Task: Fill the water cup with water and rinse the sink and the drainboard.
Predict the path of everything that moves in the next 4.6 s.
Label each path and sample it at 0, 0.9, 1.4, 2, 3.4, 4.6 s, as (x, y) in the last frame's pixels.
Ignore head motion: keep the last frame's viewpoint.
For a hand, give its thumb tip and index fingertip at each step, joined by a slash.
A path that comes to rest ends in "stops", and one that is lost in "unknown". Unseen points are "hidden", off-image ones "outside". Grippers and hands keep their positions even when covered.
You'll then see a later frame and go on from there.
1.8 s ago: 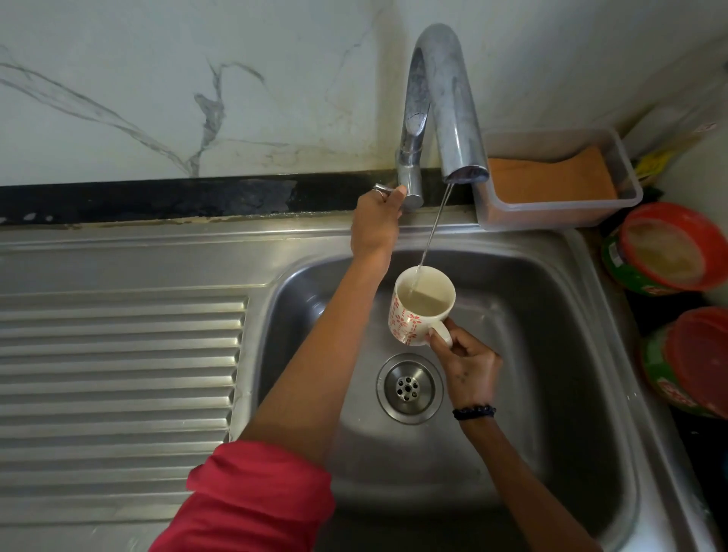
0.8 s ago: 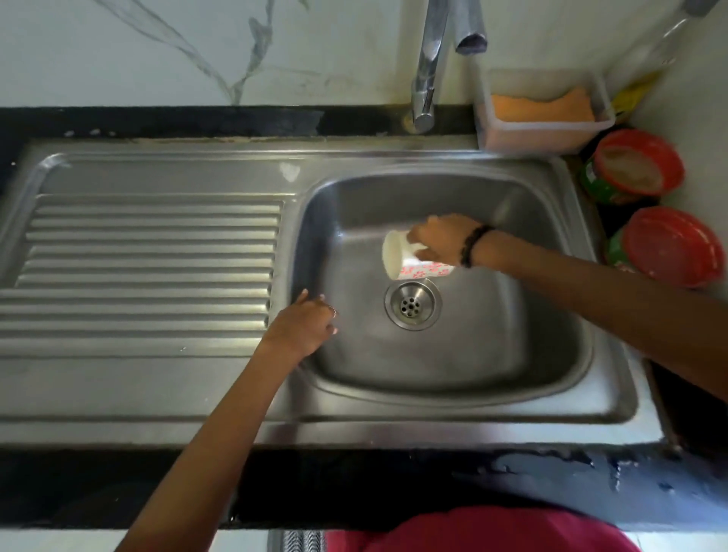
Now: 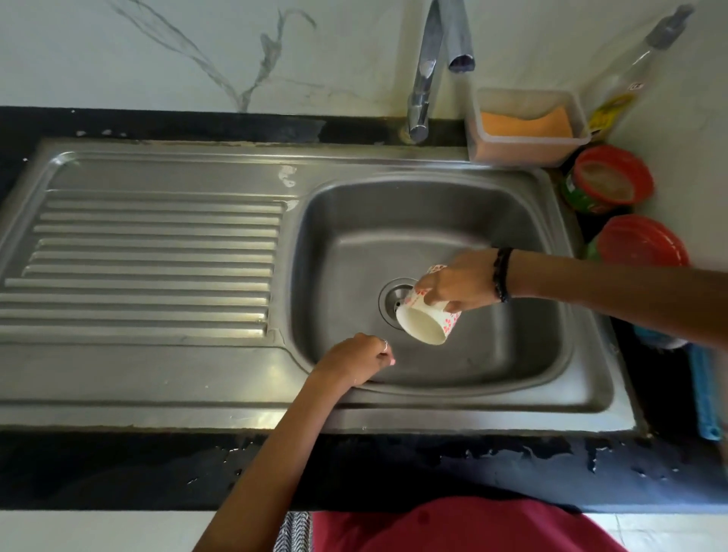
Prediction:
white mug with red flowers: (430, 311) (441, 235) (421, 217) (422, 208) (421, 214) (451, 186)
chrome tap lever: (417, 116) (424, 114) (396, 125) hidden hidden hidden
left hand: (391, 355)/(392, 358) (430, 128)/(407, 132) (404, 125)/(421, 140) (407, 125)/(423, 139) (412, 126)/(416, 143) (392, 221)/(396, 189)
right hand: (444, 303)/(424, 300) (452, 229)/(457, 230) (431, 222)/(432, 224) (430, 214)/(437, 203) (430, 221)/(436, 209) (451, 150)/(459, 152)

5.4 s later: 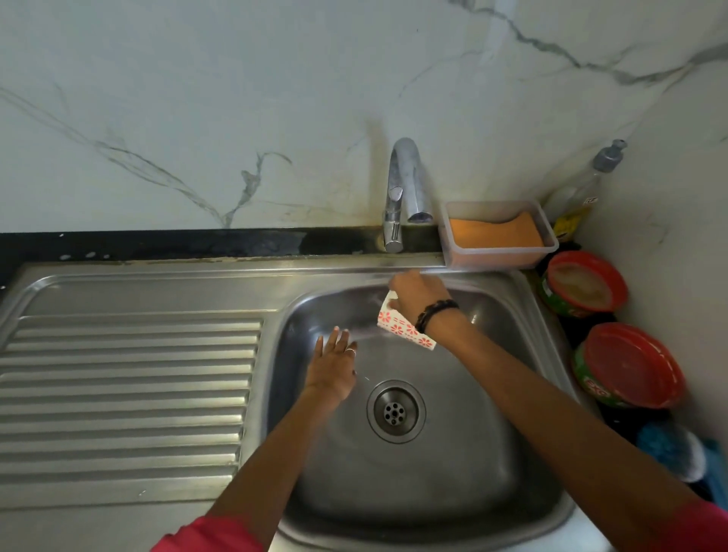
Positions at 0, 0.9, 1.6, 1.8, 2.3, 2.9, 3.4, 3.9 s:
white mug with red flowers: (404, 322) (400, 329) (394, 332) (393, 337) (397, 323) (405, 307) (402, 308) (397, 322)
left hand: (351, 363)/(355, 334) (379, 230)/(387, 239) (373, 239)/(384, 258) (371, 238)/(381, 257) (371, 238)/(378, 256) (372, 237)/(373, 256) stops
right hand: (395, 292)/(396, 287) (415, 335)/(428, 352) (407, 341)/(411, 337) (405, 344)/(409, 340) (409, 341)/(414, 333) (415, 334)/(425, 316) (411, 328)/(419, 318) (407, 339)/(415, 331)

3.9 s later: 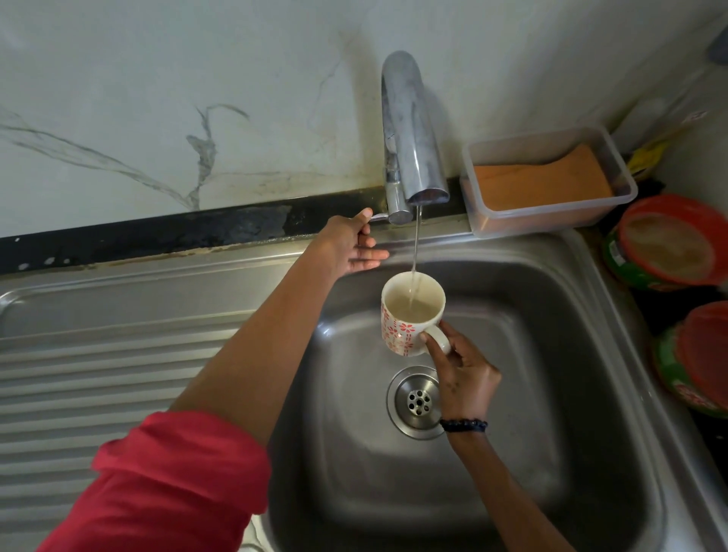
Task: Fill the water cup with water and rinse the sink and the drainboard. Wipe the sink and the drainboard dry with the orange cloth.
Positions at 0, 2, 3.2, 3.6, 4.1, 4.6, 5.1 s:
white mug with red flowers: (412, 313) (421, 341) (372, 498) (369, 472) (309, 222) (324, 192) (321, 192)
chrome tap lever: (379, 217) (398, 209) (397, 193) stops
left hand: (368, 207)/(369, 231) (398, 215)/(396, 220) (277, 537)/(287, 539) (284, 496)/(291, 439) (304, 352)/(261, 278) (313, 293)/(275, 232) (314, 298)/(300, 244)
right hand: (426, 336)/(436, 323) (443, 343)/(447, 331) (382, 539)/(384, 513) (390, 484)/(400, 493) (333, 224)/(342, 232) (344, 191)/(352, 199) (343, 194)/(352, 193)

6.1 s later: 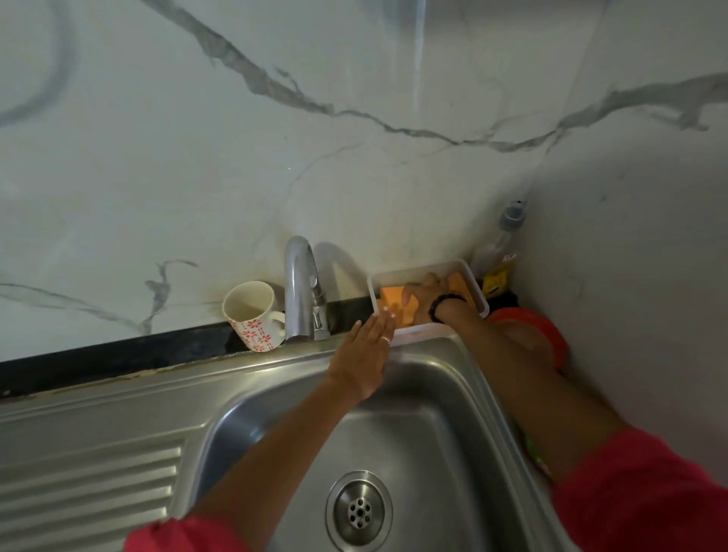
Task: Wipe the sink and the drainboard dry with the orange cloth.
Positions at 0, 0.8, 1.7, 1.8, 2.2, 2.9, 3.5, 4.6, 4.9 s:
orange cloth: (412, 302) (377, 421) outside outside outside (36, 418) (136, 405) (326, 373) (360, 373)
left hand: (379, 352)/(393, 302) (273, 436)/(288, 387) outside outside outside outside outside/(14, 450) (237, 443)/(231, 401) (263, 448)/(257, 392)
right hand: (407, 308)/(417, 280) (367, 378)/(362, 346) outside outside outside (6, 438)/outside (114, 418)/(94, 398) (321, 384)/(294, 361) (358, 377)/(334, 352)

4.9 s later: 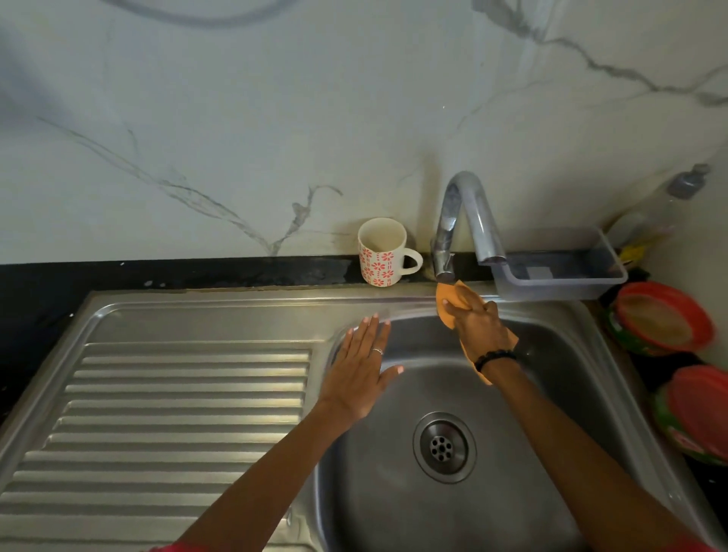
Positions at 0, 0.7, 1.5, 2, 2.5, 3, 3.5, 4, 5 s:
orange cloth: (470, 322) (513, 410) (473, 304) (505, 305) (557, 343) (578, 317) (601, 345) (621, 379) (643, 534)
clear plastic container: (557, 266) (557, 266) (555, 251) (552, 252) (542, 261) (546, 264) stops
left hand: (406, 363)/(387, 318) (489, 307)/(501, 265) (531, 245)/(519, 247) (529, 245)/(516, 247) (523, 263)/(507, 264) (538, 265)/(522, 270) (533, 276)/(509, 277) (530, 343)/(519, 287) outside/(591, 534)
right hand: (470, 325)/(445, 299) (535, 364)/(530, 346) (462, 318)/(444, 285) (509, 327)/(482, 297) (565, 331)/(557, 334) (534, 363)/(550, 345) (589, 365)/(594, 341) (591, 412)/(607, 395) (669, 533)/(682, 511)

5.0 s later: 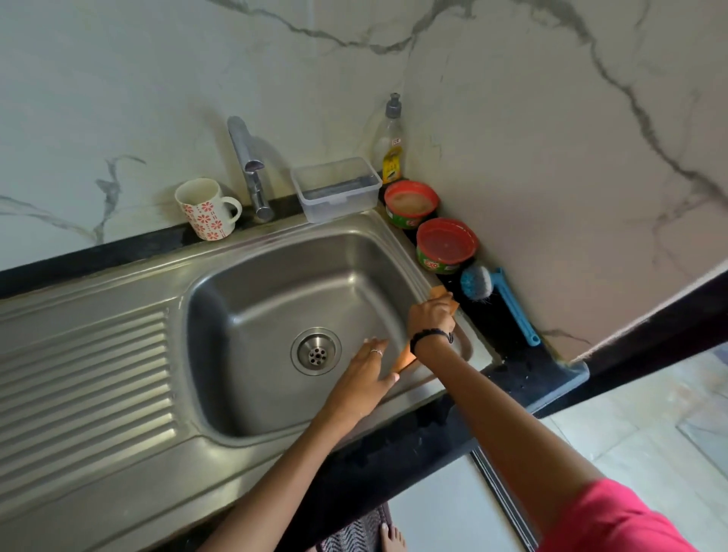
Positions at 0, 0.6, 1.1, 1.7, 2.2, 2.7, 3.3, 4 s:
orange cloth: (425, 328) (416, 350) (405, 368) (330, 342) (428, 330) (451, 385) (410, 394) (272, 458)
left hand: (398, 368)/(384, 331) (383, 396)/(366, 356) (365, 413)/(346, 372) (280, 409)/(248, 371) (305, 409)/(270, 373) (296, 426)/(263, 390) (268, 485)/(218, 452) outside
right hand: (434, 318)/(441, 305) (448, 346)/(460, 343) (430, 353)/(439, 359) (367, 329)/(352, 341) (414, 287)/(395, 287) (428, 405)/(397, 384) (376, 419)/(365, 418) (235, 497)/(222, 501)

